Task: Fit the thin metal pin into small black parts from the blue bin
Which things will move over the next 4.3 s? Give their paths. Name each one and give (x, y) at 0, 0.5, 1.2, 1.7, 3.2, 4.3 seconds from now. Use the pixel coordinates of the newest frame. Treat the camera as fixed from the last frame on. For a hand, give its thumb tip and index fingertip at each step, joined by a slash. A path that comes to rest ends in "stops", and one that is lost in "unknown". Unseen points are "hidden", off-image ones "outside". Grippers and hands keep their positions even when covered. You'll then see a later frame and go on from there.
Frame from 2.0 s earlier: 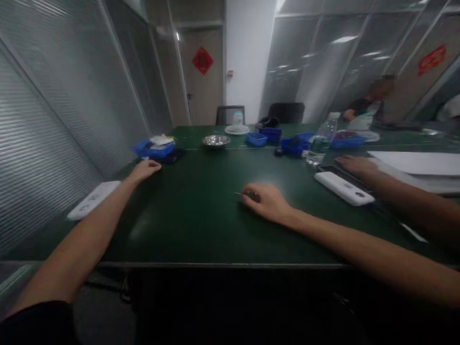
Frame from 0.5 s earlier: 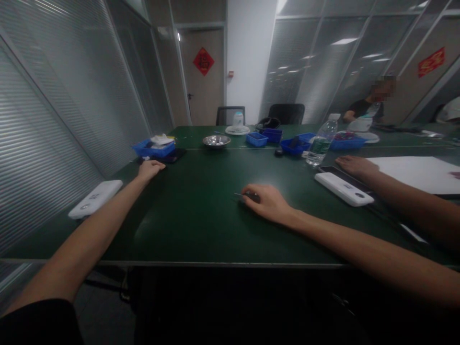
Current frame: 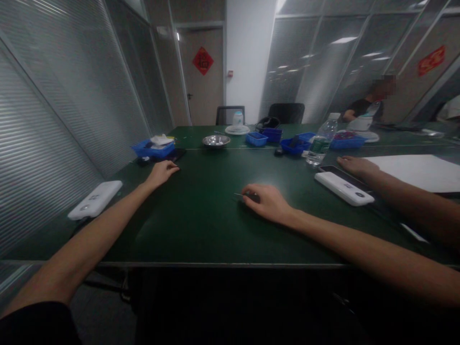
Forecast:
small black part: (178, 170) (228, 195) (229, 197) (231, 202) stops
left hand: (179, 169)/(178, 169) (229, 197)/(231, 195) (226, 197)/(233, 196) (230, 204)/(235, 201) (232, 203)/(232, 200) (232, 204)/(236, 190)

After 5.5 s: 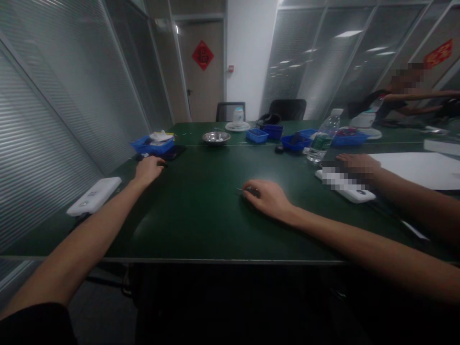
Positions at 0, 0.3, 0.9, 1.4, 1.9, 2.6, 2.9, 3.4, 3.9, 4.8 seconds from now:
thin metal pin: (241, 190) (241, 190) (240, 190) (240, 190) (240, 190) (234, 196) (234, 196) (233, 197) (233, 196) (235, 190)
small black part: hidden hidden hidden hidden (177, 166) (227, 194) (227, 195) (226, 196) (227, 197) (231, 199)
left hand: (165, 168)/(165, 163) (162, 166)/(164, 162) (162, 165)/(165, 164) (161, 165)/(165, 164) (176, 167)/(178, 167) (224, 195)/(231, 190) (224, 196)/(230, 192) (223, 197)/(230, 194) (224, 196)/(231, 195) (229, 202)/(238, 186)
right hand: (246, 193)/(244, 191) (246, 193)/(244, 191) (246, 194)/(244, 191) (246, 194)/(244, 192) (246, 195)/(243, 191) (241, 201)/(237, 196) (241, 203)/(236, 197) (240, 204)/(234, 198) (239, 203)/(233, 197) (239, 196)/(235, 190)

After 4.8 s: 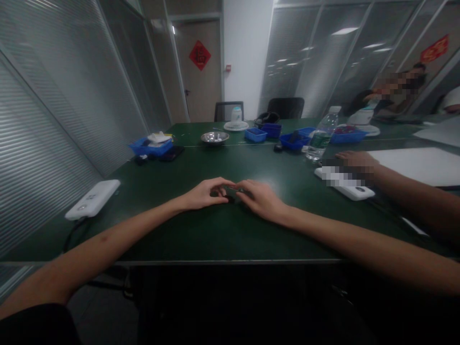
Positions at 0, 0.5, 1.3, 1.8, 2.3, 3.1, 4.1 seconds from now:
small black part: (230, 199) (231, 200) (196, 179) (160, 169) hidden hidden hidden
left hand: (228, 202)/(237, 187) (228, 205)/(231, 195) (195, 181)/(196, 177) (157, 173)/(162, 168) (161, 170)/(163, 169) (155, 167)/(159, 166) (205, 181)/(209, 179)

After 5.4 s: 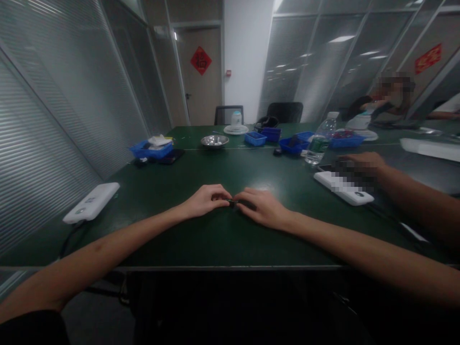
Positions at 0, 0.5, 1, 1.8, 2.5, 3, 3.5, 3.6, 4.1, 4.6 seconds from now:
thin metal pin: (234, 202) (232, 198) (237, 194) (237, 195) (237, 196) (235, 198) (235, 200) stops
small black part: (231, 203) (232, 204) (231, 201) (214, 187) (173, 171) hidden hidden hidden hidden hidden
small black part: hidden hidden hidden hidden hidden (221, 192) (229, 203) stops
left hand: (231, 204)/(232, 201) (231, 209)/(235, 200) (230, 204)/(232, 194) (213, 187)/(216, 183) (171, 170)/(177, 168) (219, 194)/(226, 185) (227, 204)/(233, 200) (226, 205)/(232, 201) stops
right hand: (240, 207)/(234, 202) (238, 205)/(234, 200) (243, 198)/(241, 196) (243, 199)/(241, 197) (243, 201)/(241, 198) (241, 204)/(238, 199) (242, 206)/(237, 201) (242, 206)/(238, 201) (243, 207)/(240, 203) (239, 209)/(233, 202)

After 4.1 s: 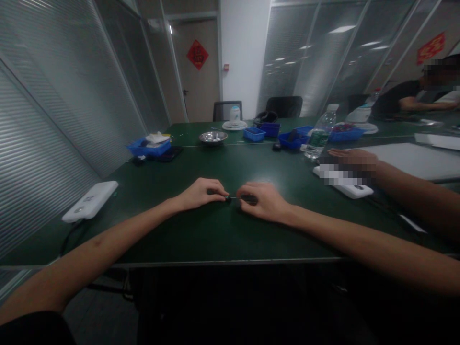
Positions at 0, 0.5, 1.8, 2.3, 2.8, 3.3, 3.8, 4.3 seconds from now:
thin metal pin: (234, 198) (232, 198) (239, 189) (238, 189) (237, 190) (237, 191) (237, 192) (234, 194)
small black part: (228, 199) (229, 199) (219, 186) (166, 168) hidden hidden hidden hidden
small black part: hidden hidden hidden hidden hidden hidden (157, 168) (215, 189)
left hand: (225, 201)/(229, 198) (227, 201)/(230, 199) (216, 188)/(221, 183) (168, 170)/(167, 167) (157, 168)/(157, 165) unknown
right hand: (242, 202)/(239, 199) (238, 204)/(232, 197) (244, 193)/(242, 190) (243, 193)/(241, 191) (243, 194)/(242, 191) (243, 195)/(241, 192) (243, 195)/(241, 193) (240, 199)/(238, 196)

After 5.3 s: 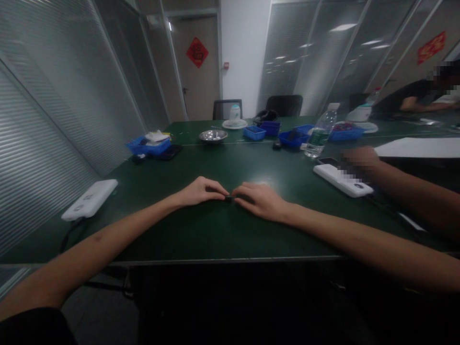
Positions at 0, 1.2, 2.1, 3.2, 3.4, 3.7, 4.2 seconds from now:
thin metal pin: (232, 196) (239, 188) (238, 188) (238, 189) (238, 189) (238, 189) (231, 202)
small black part: (228, 198) (232, 197) (150, 168) hidden hidden hidden hidden
left hand: (224, 200)/(230, 197) (229, 199)/(239, 197) (150, 168)/(153, 165) (145, 167)/(146, 165) stops
right hand: (238, 202)/(232, 197) (244, 190)/(243, 189) (244, 192)/(243, 190) (244, 193)/(242, 190) (244, 193)/(242, 190) (243, 193)/(242, 190) (239, 206)/(235, 202)

